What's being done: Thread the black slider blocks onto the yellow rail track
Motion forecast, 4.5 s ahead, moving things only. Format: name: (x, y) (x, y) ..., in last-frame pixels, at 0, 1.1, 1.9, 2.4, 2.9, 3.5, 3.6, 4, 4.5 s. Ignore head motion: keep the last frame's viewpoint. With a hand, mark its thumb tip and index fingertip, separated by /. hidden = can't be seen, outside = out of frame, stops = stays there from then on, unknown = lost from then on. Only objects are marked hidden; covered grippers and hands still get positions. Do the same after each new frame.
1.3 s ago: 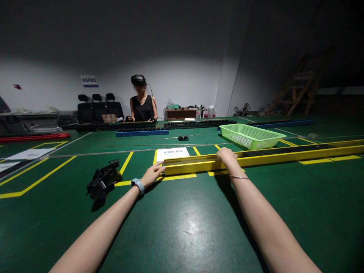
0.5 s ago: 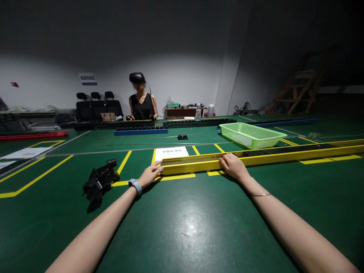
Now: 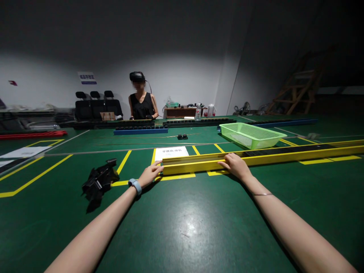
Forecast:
long yellow rail track: (256, 158) (257, 158) (255, 159) (252, 159) (251, 159) (252, 158) (251, 159) (251, 159) (240, 162)
black slider block: hidden hidden hidden hidden (114, 175) (123, 169) stops
left hand: (163, 167)/(166, 171) (164, 168)/(166, 171) (162, 166)/(165, 172) (146, 168)/(143, 163) (143, 168)/(137, 166) (143, 168)/(140, 167) (143, 168)/(139, 166) (149, 165)/(151, 157) (163, 173)/(166, 167)
right hand: (220, 162)/(226, 163) (225, 162)/(230, 162) (225, 162)/(231, 157) (211, 165)/(211, 160) (213, 164)/(213, 162) (212, 164)/(213, 163) (213, 164)/(214, 163) (222, 161)/(228, 164) (198, 165)/(206, 169)

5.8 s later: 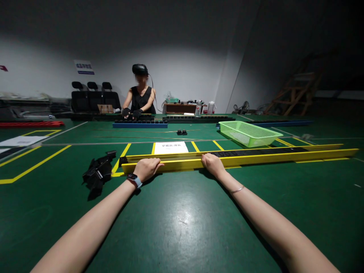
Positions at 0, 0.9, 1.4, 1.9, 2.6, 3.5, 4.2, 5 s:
long yellow rail track: (239, 159) (240, 158) (230, 160) (213, 160) (229, 156) (240, 156) (244, 157) (244, 157)
black slider block: (123, 161) (123, 161) (123, 161) (123, 161) hidden (133, 156) (144, 156) (149, 162)
left hand: (162, 166)/(157, 166) (162, 166)/(158, 166) (162, 172)/(165, 163) (152, 163)/(155, 156) (139, 160)/(136, 154) (140, 161)/(139, 155) (148, 155)/(147, 153) (146, 154)/(148, 156)
right hand: (203, 157)/(204, 163) (218, 154)/(219, 159) (155, 166)/(156, 164) (146, 163)/(148, 162) (172, 160)/(177, 162) stops

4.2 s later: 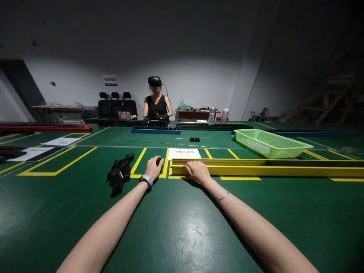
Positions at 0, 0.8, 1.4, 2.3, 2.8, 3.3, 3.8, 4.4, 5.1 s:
black slider block: (159, 161) (163, 167) (160, 161) (166, 160) (167, 161) (168, 160) (168, 161) (167, 161) (172, 162)
left hand: (162, 160)/(162, 158) (161, 159)/(162, 160) (167, 162)/(163, 156) (168, 161)/(167, 158) stops

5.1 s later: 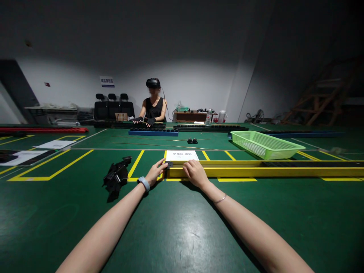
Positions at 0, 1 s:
right hand: (184, 168)/(185, 168) (168, 182)/(164, 172)

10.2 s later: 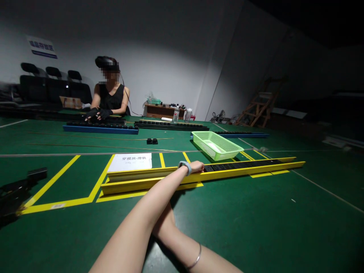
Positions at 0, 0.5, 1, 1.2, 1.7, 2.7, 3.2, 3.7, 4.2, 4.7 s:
long yellow rail track: (213, 174) (214, 174) (219, 176) (216, 178) (200, 179) stops
black slider block: (37, 175) (37, 175) (37, 175) (37, 175) hidden hidden (89, 165) (93, 177) (94, 180) (96, 179)
left hand: (205, 171)/(205, 173) (203, 191)/(204, 188) (191, 178)/(192, 179) (127, 170)/(129, 170) (55, 176)/(58, 166) (49, 180)/(50, 169) (93, 170)/(93, 162) (97, 184)/(98, 171) (98, 186)/(101, 174) (100, 186)/(102, 173)

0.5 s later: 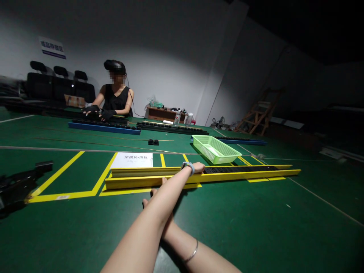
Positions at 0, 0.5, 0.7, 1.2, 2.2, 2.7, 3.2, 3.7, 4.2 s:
long yellow rail track: (213, 175) (218, 177) (215, 178) (200, 179) stops
black slider block: (44, 166) (44, 166) (44, 166) hidden hidden (96, 159) (98, 171) (100, 174) (101, 173)
left hand: (202, 190)/(203, 188) (192, 176)/(192, 178) (131, 166)/(133, 166) (63, 168)/(66, 159) (56, 172)/(57, 161) (100, 165)/(99, 157) (102, 178)/(103, 166) (103, 180)/(106, 169) (105, 180)/(106, 168)

